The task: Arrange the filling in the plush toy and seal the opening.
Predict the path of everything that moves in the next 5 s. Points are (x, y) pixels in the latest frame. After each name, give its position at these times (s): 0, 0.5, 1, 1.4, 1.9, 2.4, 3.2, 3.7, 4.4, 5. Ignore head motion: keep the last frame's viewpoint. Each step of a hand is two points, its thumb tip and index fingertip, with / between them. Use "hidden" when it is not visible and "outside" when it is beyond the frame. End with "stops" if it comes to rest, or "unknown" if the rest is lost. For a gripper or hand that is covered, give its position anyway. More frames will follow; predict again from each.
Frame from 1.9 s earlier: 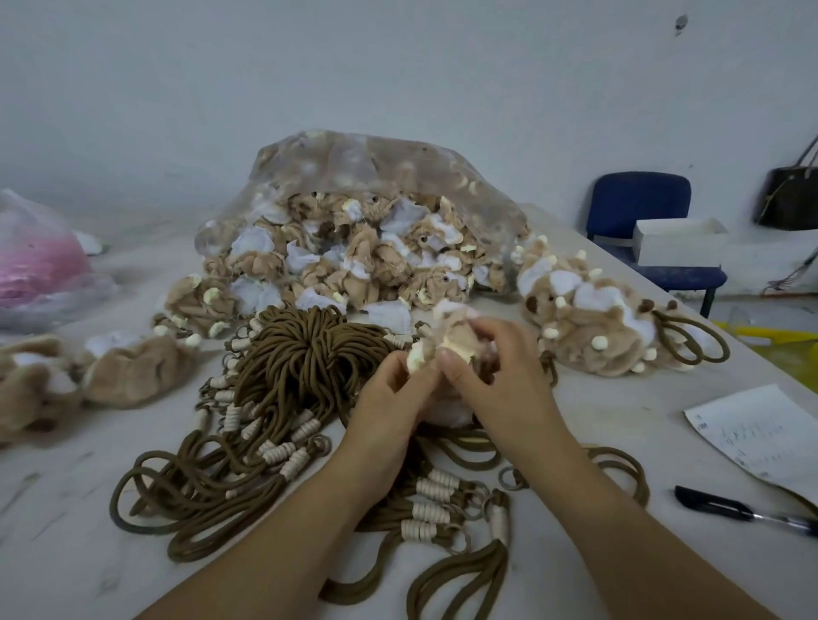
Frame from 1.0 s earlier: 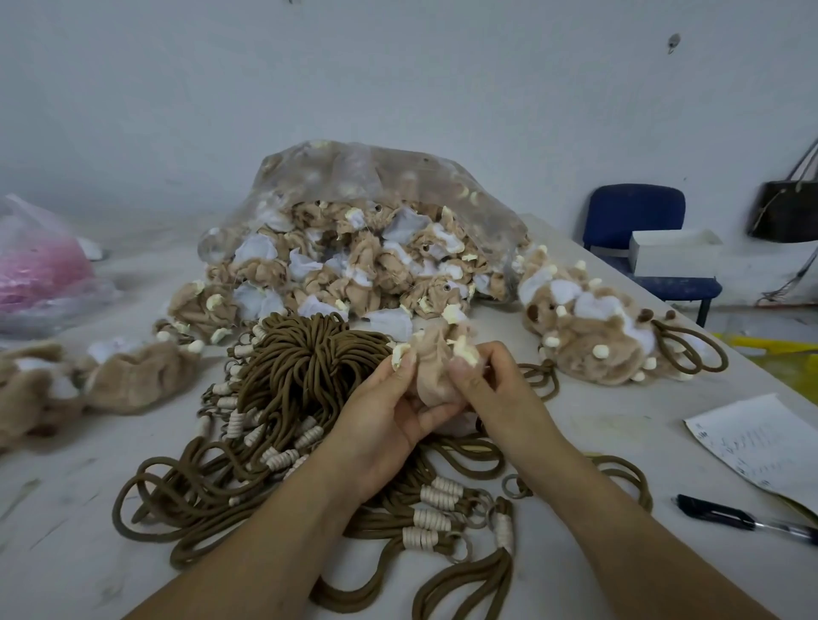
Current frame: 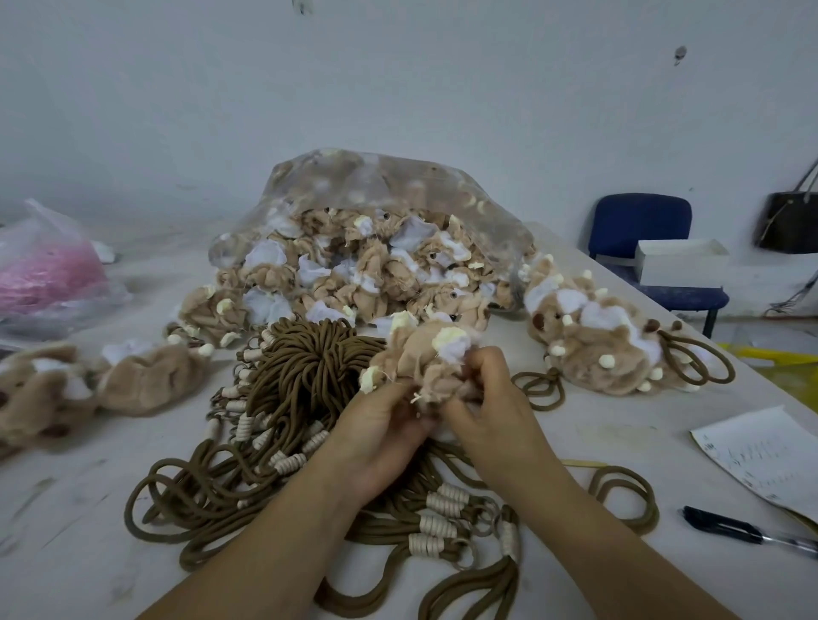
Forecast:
tan and white plush toy: (427, 360) (452, 363) (447, 367) (439, 369) (428, 374) (435, 373) (439, 370) (459, 364) (457, 389) (488, 382)
left hand: (429, 375)/(442, 358) (443, 367)/(463, 352) (434, 353)/(463, 354) (422, 349)/(456, 356) (410, 342)/(436, 354) (417, 356)/(439, 351) (399, 343)/(428, 341) (425, 360)/(425, 329) (437, 392)/(428, 391) (454, 399)/(429, 412)
right hand: (436, 390)/(449, 381) (463, 374)/(470, 334) (462, 374)/(459, 382) (462, 368)/(461, 390) (451, 372)/(457, 397) (463, 364)/(476, 397) (480, 350)/(474, 342) (469, 363)/(482, 366) (444, 390)/(483, 398) (505, 359)/(519, 368)

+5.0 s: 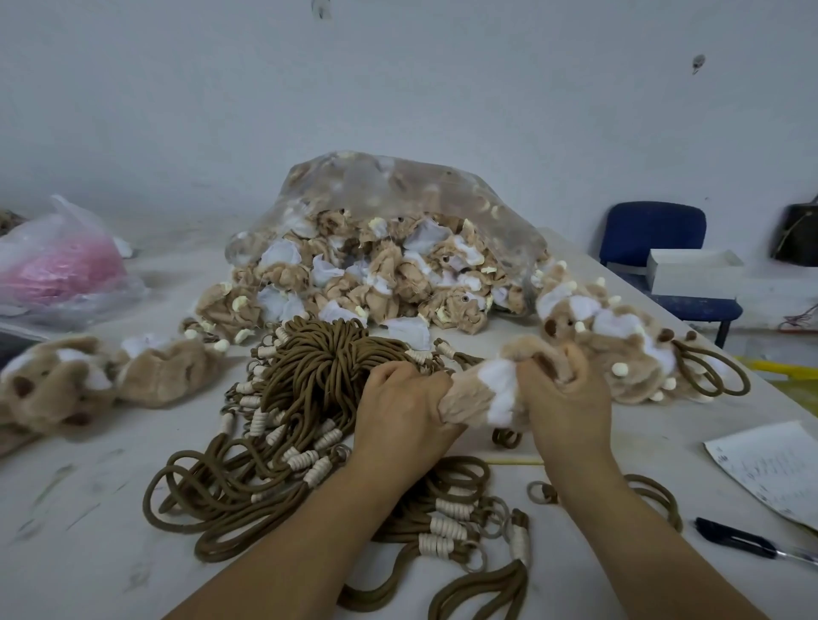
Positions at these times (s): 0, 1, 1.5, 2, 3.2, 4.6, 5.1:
tan and white plush toy: (501, 386) (505, 369) (489, 379) (505, 370) (451, 357) (463, 375) (477, 372)
left hand: (467, 401)/(441, 413) (446, 371)/(439, 374) (435, 370)/(440, 368) (447, 381)/(446, 373) (424, 364)/(423, 395) (441, 370)/(447, 371) (485, 402)/(492, 365)
right hand: (519, 364)/(532, 373) (487, 361)/(467, 357) (467, 399)/(460, 376) (485, 370)/(484, 353) (432, 407)/(441, 393) (477, 376)/(486, 400) (499, 362)/(484, 381)

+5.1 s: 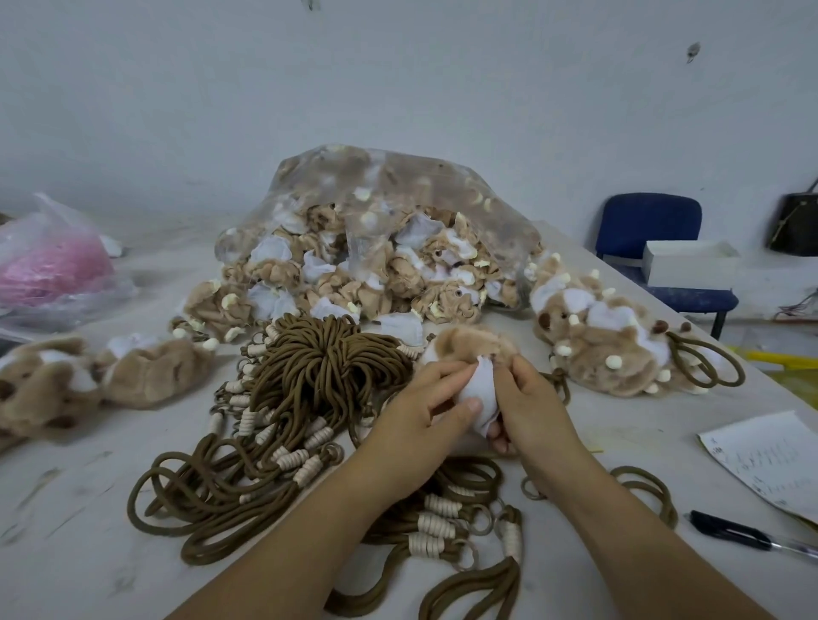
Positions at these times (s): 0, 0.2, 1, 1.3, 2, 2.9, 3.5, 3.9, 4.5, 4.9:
tan and white plush toy: (469, 368) (467, 371) (448, 376) (448, 375) (458, 383) (455, 377) (449, 377) (453, 380) (451, 373) (443, 378)
left hand: (476, 398)/(483, 360) (460, 390)/(478, 364) (420, 368)/(410, 382) (418, 368)/(409, 372) (453, 389)/(460, 354) (464, 383)/(449, 385) (451, 380)/(433, 383) (459, 392)/(436, 394) (443, 379)/(426, 386) (430, 371)/(436, 368)
right hand: (491, 357)/(477, 376) (479, 365)/(466, 385) (460, 385)/(464, 421) (447, 394)/(451, 433) (453, 398)/(467, 441) (457, 381)/(467, 374) (457, 380)/(457, 392) (458, 385)/(469, 405) (438, 382)/(457, 418) (455, 373)/(452, 396)

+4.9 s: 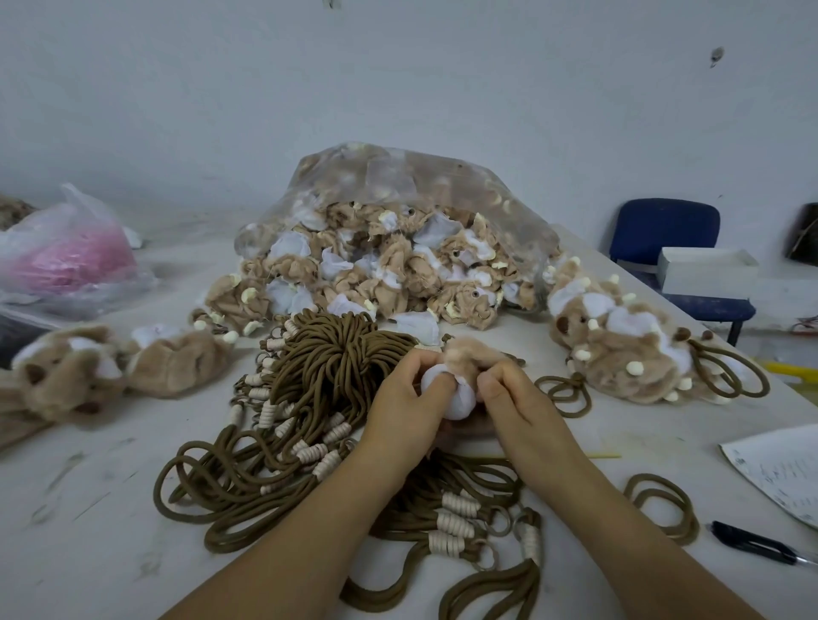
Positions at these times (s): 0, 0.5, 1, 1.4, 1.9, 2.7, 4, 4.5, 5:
tan and white plush toy: (464, 377) (470, 378) (464, 377) (470, 371) (476, 372) (457, 361) (464, 380) (482, 374) (465, 382)
left hand: (450, 370)/(456, 367) (470, 383)/(469, 378) (456, 381)/(442, 388) (456, 365)/(452, 371) (474, 387)/(476, 353) (441, 361)/(429, 382) (464, 372)/(454, 379) (483, 388)/(477, 396) (445, 361)/(447, 377)
right hand: (477, 373)/(473, 395) (467, 389)/(480, 393) (461, 389)/(469, 405) (467, 380)/(477, 394) (481, 371)/(483, 386) (445, 395)/(461, 366) (471, 374)/(466, 362) (481, 378)/(490, 372) (464, 380)/(463, 367)

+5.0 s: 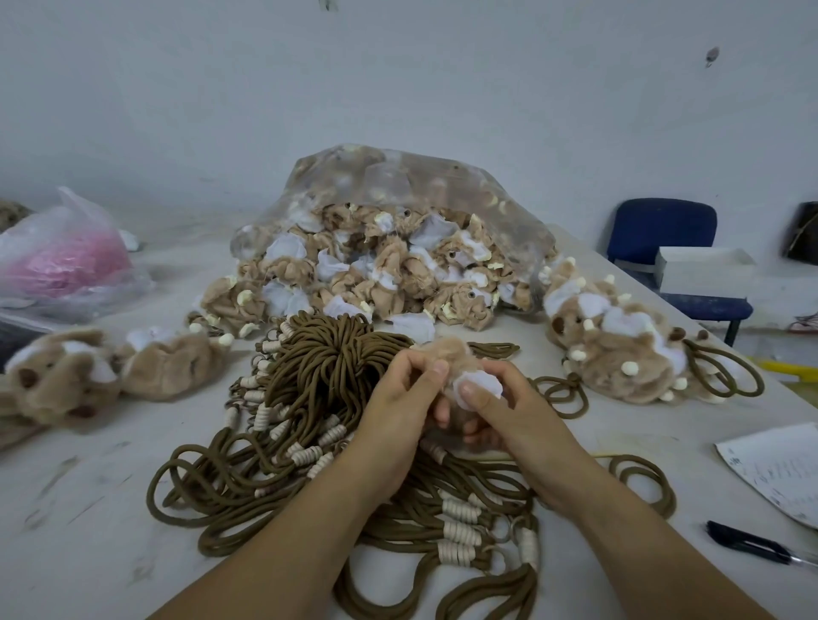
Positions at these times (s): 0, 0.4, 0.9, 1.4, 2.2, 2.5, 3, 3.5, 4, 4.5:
tan and white plush toy: (460, 384) (475, 382) (456, 387) (476, 386) (454, 391) (472, 379) (444, 377) (468, 386) (476, 389) (450, 370)
left hand: (440, 363)/(441, 378) (464, 377)/(460, 387) (440, 366)/(441, 382) (488, 392)/(470, 357) (445, 382)/(432, 387) (486, 399)/(471, 383) (446, 381)/(423, 383) (456, 382)/(452, 399) (458, 376)/(462, 393) (454, 378)/(455, 362)
right hand: (458, 382)/(458, 368) (468, 384)/(485, 381) (460, 385)/(455, 383) (483, 377)/(497, 391) (468, 382)/(473, 402) (491, 369)/(490, 387) (452, 384)/(458, 402) (477, 374)/(486, 371) (481, 380)/(487, 369) (471, 371)/(466, 378)

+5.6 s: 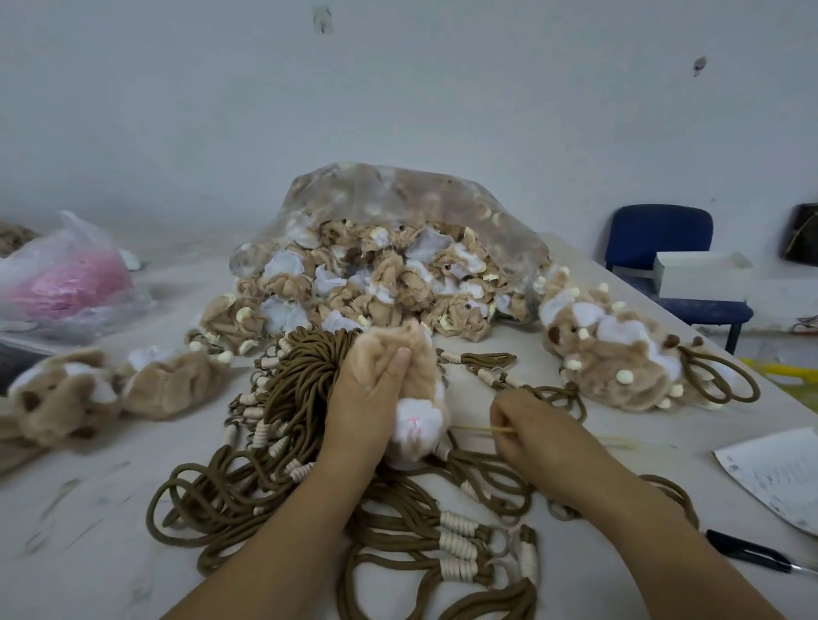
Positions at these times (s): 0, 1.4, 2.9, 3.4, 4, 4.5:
tan and white plush toy: (404, 389) (425, 425) (449, 409) (447, 426) (445, 426) (455, 437)
thin wooden stick: (562, 437) (538, 396) hidden (526, 392) (516, 400) hidden
left hand: (405, 345)/(414, 344) (394, 348)/(438, 391) (418, 355)/(445, 371) (427, 365)/(448, 395) (431, 363)/(455, 398) (456, 375)/(465, 416)
right hand: (494, 426)/(500, 430) (483, 387)/(506, 413) (493, 376)/(505, 414) (490, 383)/(486, 405) (478, 382)/(483, 410) (473, 392)/(478, 416)

